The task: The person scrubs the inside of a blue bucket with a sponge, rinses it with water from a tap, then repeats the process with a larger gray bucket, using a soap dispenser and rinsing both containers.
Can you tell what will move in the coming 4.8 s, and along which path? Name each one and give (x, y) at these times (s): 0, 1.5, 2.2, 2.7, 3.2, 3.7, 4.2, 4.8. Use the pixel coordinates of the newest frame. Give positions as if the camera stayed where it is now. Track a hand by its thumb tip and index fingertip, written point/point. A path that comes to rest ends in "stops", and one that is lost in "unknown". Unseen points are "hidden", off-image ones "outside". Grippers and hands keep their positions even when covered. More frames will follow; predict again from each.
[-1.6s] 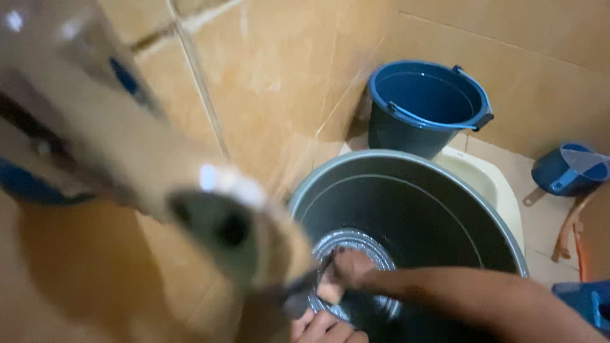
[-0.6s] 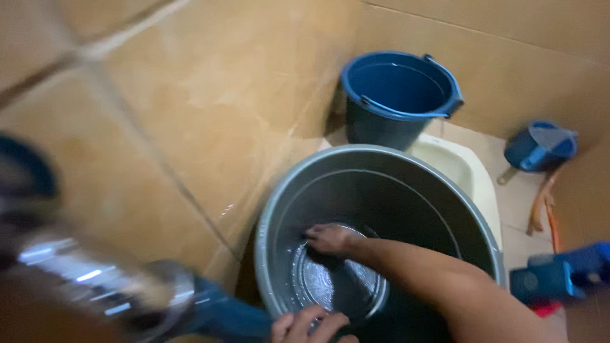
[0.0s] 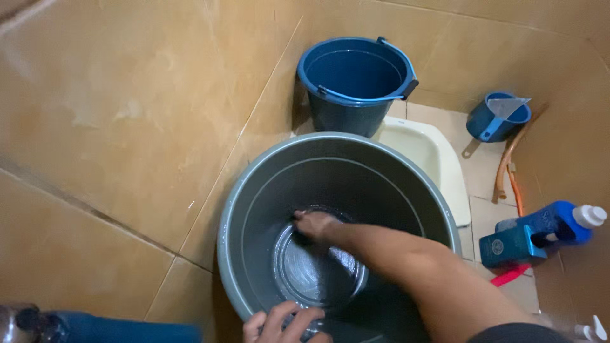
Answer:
large gray bucket: (335, 243) (347, 237) (329, 243) (331, 241) (329, 241) (332, 240) (334, 246) (347, 251)
yellow and pink sponge: (299, 221) (296, 281) hidden hidden hidden hidden hidden hidden
left hand: (323, 338)/(318, 340) (333, 328)/(329, 341) outside/(326, 336) outside/(325, 328) outside/(325, 332) outside/(322, 329) outside/(325, 335) outside/(341, 320)
right hand: (310, 250)/(311, 243) (293, 277)/(285, 268) (359, 310)/(373, 302) (387, 210)/(398, 199) (403, 232)/(382, 217) (379, 296)/(386, 302) (380, 303)/(393, 313) (385, 208)/(357, 188)

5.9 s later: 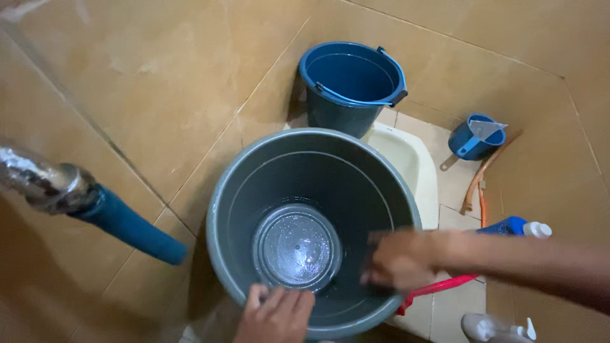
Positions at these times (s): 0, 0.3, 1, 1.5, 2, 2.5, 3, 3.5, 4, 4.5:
large gray bucket: (313, 233) (317, 231) (316, 234) (311, 239) (308, 234) (314, 237) (303, 227) (301, 228) (301, 226) (311, 236)
left hand: (322, 311)/(299, 298) (287, 334)/(266, 303) (306, 338)/(280, 284) (315, 335)/(272, 305) (309, 324)/(292, 286) (292, 313)/(264, 319) (329, 335)/(274, 313) (330, 338)/(281, 316) (328, 341)/(287, 262) outside/(273, 286)
right hand: (368, 274)/(378, 279) (368, 219)/(355, 202) (378, 231)/(359, 217) (381, 231)/(365, 216) (339, 298)/(348, 302) (332, 308)/(342, 313) (349, 271)/(369, 272) (361, 224)/(361, 211) (355, 244)/(369, 239) (330, 314)/(358, 322)

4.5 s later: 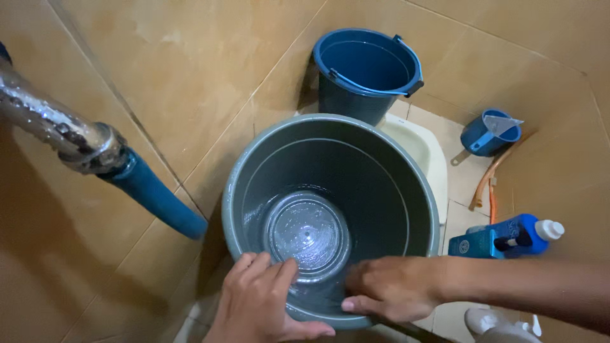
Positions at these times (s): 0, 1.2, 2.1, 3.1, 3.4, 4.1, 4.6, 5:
yellow and pink sponge: hidden (334, 157) (335, 287) (296, 213) (304, 206) (282, 225) (263, 241) (307, 202)
left hand: (332, 334)/(288, 268) (328, 329)/(287, 282) (321, 315)/(283, 283) (312, 290)/(281, 289) (303, 273)/(288, 282) (298, 269)/(300, 266) (300, 272)/(302, 272) (299, 272)/(297, 274)
right hand: (345, 298)/(371, 309) (367, 185)/(341, 171) (353, 222)/(330, 208) (290, 213)/(305, 202) (296, 244)/(292, 221) (316, 239)/(309, 208) (279, 256)/(267, 234) (304, 229)/(306, 194)

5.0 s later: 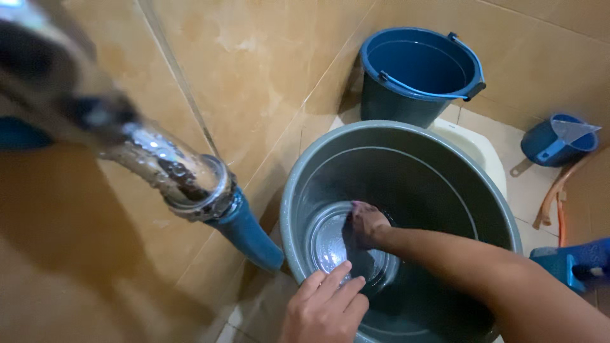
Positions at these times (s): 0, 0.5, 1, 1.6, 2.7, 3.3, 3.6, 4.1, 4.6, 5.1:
large gray bucket: (396, 238) (396, 238) (405, 239) (402, 250) (395, 262) (422, 244) (430, 241) (418, 249) (404, 248) (402, 245)
yellow and pink sponge: (358, 213) (332, 240) (334, 233) (345, 242) (372, 275) (356, 260) (384, 254) (366, 243) (363, 252) (367, 247)
left hand: (366, 296)/(362, 297) (363, 303)/(361, 298) (365, 300)/(361, 300) (360, 308)/(350, 306) outside/(400, 328) (321, 285)/(334, 275) (350, 293)/(369, 280) (347, 285)/(360, 255) (343, 299)/(357, 262) (349, 294)/(357, 263)
right hand: (352, 242)/(353, 204) (352, 285)/(332, 242) (364, 270)/(332, 226) (355, 267)/(351, 255) (418, 199)/(402, 170) (486, 200)/(468, 153) (487, 194)/(472, 153) (473, 194)/(466, 157) (475, 192)/(458, 154) (456, 208)/(437, 185)

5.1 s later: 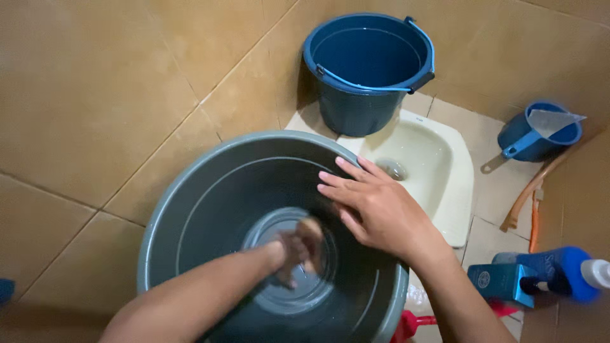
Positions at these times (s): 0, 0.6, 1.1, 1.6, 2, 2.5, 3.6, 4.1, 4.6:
large gray bucket: (275, 253) (275, 253) (277, 256) (282, 259) (289, 259) (288, 257) stops
yellow and pink sponge: (311, 244) (328, 274) (317, 238) (325, 282) (287, 248) (300, 241) (262, 321) (248, 316) (233, 307)
left hand: (291, 291)/(307, 259) (302, 305)/(330, 279) (300, 275)/(312, 252) (302, 311)/(321, 301) (271, 288)/(282, 278) (280, 274)/(287, 265) (251, 317)/(243, 317) (239, 312)/(243, 311) (234, 312)/(241, 307)
right hand: (342, 212)/(319, 188) (346, 202)/(324, 185) (352, 200)/(326, 184) (360, 200)/(331, 183) (363, 200)/(334, 185) (362, 203)/(332, 186) (360, 201)/(330, 181) stops

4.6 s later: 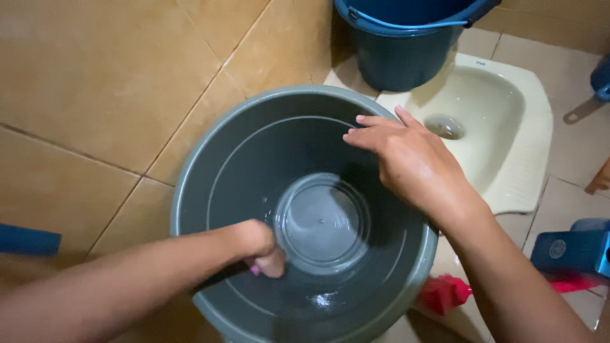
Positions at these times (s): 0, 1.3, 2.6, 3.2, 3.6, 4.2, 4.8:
large gray bucket: (305, 217) (305, 212) (294, 209) (303, 215) stops
yellow and pink sponge: (267, 264) (390, 248) (352, 136) (335, 153) (324, 144) (317, 140) (299, 114)
left hand: (269, 268)/(277, 263) (378, 235)/(402, 260) (348, 140)/(375, 127) (330, 128)/(346, 145) (328, 119)/(334, 130) (339, 113)/(323, 120) (357, 116)/(309, 101)
right hand: (391, 155)/(352, 136) (382, 139)/(348, 127) (372, 112)/(355, 92) (376, 120)/(357, 94) (379, 119)/(358, 92) (384, 118)/(358, 89) (389, 113)/(367, 86)

